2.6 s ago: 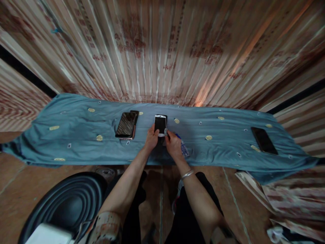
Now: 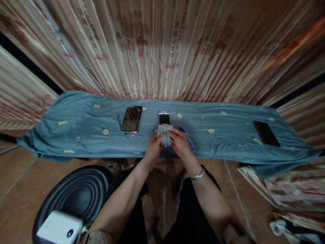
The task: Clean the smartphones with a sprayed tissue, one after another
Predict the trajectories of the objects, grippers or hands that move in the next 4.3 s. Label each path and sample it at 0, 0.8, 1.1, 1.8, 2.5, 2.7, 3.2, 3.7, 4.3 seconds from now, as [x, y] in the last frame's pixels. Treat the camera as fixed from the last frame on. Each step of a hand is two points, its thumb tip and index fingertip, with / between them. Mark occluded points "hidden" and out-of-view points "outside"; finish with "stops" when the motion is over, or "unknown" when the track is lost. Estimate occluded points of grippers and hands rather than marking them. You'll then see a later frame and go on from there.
white tissue: [165, 134] [159, 138] [158, 139] [158, 146] [158, 149] [159, 147] [158, 147] [156, 146] [164, 139]
clear spray bottle with blue cap: [188, 139] [186, 135] [184, 145] [167, 148] [167, 149] [169, 146] [183, 133] [187, 137] [187, 137]
left hand: [166, 133]/[166, 133] [159, 137]/[160, 139] [159, 140]/[159, 138] [151, 138]/[162, 139] [152, 140]/[161, 142] [151, 140]/[160, 140] [149, 139]/[157, 139] [149, 137]/[157, 138] [137, 129]/[123, 119]
right hand: [165, 132]/[164, 130] [181, 134]/[180, 132] [180, 137]/[172, 135] [165, 151]/[157, 137] [164, 153]/[156, 143] [167, 149]/[161, 136] [177, 133]/[179, 125] [158, 138]/[157, 141] [168, 133]/[167, 131]

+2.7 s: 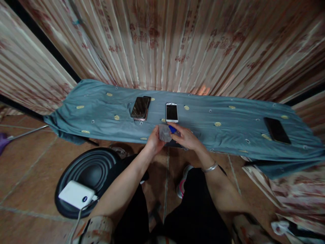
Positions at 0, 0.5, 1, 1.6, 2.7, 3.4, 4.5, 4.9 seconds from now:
white tissue: [165, 133] [164, 132] [162, 131] [170, 126] [170, 126] [195, 111] [178, 116] [183, 114]
clear spray bottle with blue cap: [175, 131] [189, 122] [192, 126] stops
large black smartphone with grey back: [140, 107] [140, 107] [140, 107] [140, 108] [140, 105] [180, 127] [169, 131] [175, 129]
left hand: [158, 126]/[166, 126] [156, 124]/[164, 125] [156, 121]/[163, 123] [145, 116]/[132, 106] [140, 112]/[135, 108] [173, 137]/[173, 134] [174, 144]/[166, 130] [176, 142]/[171, 133]
right hand: [172, 135]/[167, 123] [183, 121]/[185, 115] [165, 124]/[163, 126] [174, 120]/[173, 118] [175, 121]/[173, 117] [192, 114]/[189, 110] [174, 124]/[179, 111] [186, 116]/[182, 111]

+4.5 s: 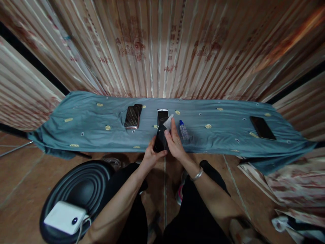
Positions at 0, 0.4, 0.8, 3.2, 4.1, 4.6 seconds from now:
white tissue: [168, 123] [173, 121] [169, 121] [146, 143] [158, 128] [166, 123]
large black smartphone with grey back: [161, 138] [167, 136] [168, 137] [150, 129] [159, 142] [166, 144]
left hand: [167, 151]/[159, 137] [168, 149]/[164, 140] [168, 145]/[168, 145] [144, 133]/[156, 135] [161, 142]/[165, 142] [164, 144]/[167, 144]
right hand: [165, 131]/[169, 118] [175, 122]/[172, 118] [171, 124]/[168, 119] [144, 163]/[144, 140] [158, 142]/[157, 125] [163, 132]/[166, 120]

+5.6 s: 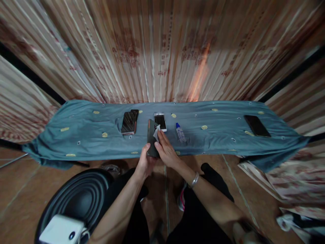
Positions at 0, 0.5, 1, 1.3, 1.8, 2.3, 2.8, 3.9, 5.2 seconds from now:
white tissue: [157, 132] [161, 126] [164, 126] [163, 128] hidden hidden hidden [158, 164] [152, 141]
large black smartphone with grey back: [152, 138] [162, 148] [160, 142] [158, 139] [159, 134] [165, 138] [156, 147] [145, 146] [156, 157]
left hand: [150, 143]/[155, 141] [160, 147]/[164, 149] [160, 148]/[164, 150] [161, 148]/[163, 143] [164, 149]/[158, 140] [145, 138]/[151, 139] [133, 137]/[143, 149] [124, 137]/[142, 131] [144, 141]/[155, 134]
right hand: [155, 142]/[156, 129] [160, 136]/[160, 123] [162, 132]/[163, 124] [160, 135]/[159, 126] [156, 138]/[155, 130] [171, 128]/[159, 134] [162, 136]/[147, 145] [162, 146]/[145, 160] [151, 152]/[151, 135]

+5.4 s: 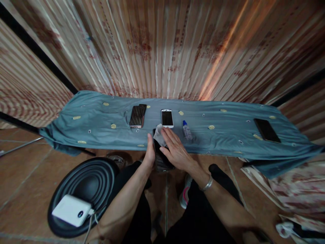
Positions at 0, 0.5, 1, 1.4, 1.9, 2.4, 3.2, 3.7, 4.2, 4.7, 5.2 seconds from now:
white tissue: [159, 135] [155, 135] [158, 134] [161, 133] [155, 132] [151, 145] [156, 132] [155, 134] [154, 136] [149, 150] [152, 149]
large black smartphone with grey back: [160, 151] [157, 153] [160, 156] [157, 150] [156, 151] [154, 144] [155, 149] [155, 148] [157, 150] [150, 140] [144, 138]
left hand: [151, 134]/[162, 128] [148, 135]/[157, 130] [153, 137]/[161, 129] [148, 135]/[161, 128] [149, 135]/[157, 130] [145, 135]/[161, 134] [147, 135]/[158, 130] [147, 134]/[158, 129] [149, 134]/[159, 131] [139, 132]/[158, 134] [129, 130]/[148, 129]
right hand: [160, 148]/[160, 129] [153, 157]/[153, 135] unknown

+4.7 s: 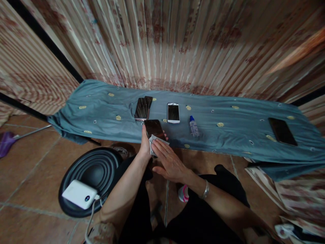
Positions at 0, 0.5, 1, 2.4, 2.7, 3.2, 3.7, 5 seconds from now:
white tissue: [154, 144] [157, 144] [162, 136] [169, 128] [169, 129] [167, 134] [165, 140] [161, 131]
large black smartphone with grey back: [155, 134] [149, 132] [156, 136] [164, 143] [163, 142] [159, 137] [159, 136] [164, 149]
left hand: [144, 126]/[163, 129] [134, 123]/[154, 122] [145, 124]/[160, 122] [157, 129]/[169, 125] [156, 128]/[169, 125] [150, 124]/[164, 122] [148, 122]/[164, 122] [159, 132]/[166, 127]
right hand: [151, 173]/[150, 145] [154, 169]/[154, 144] [158, 154]/[161, 134] [166, 139]/[170, 122] [167, 139]/[170, 122] unknown

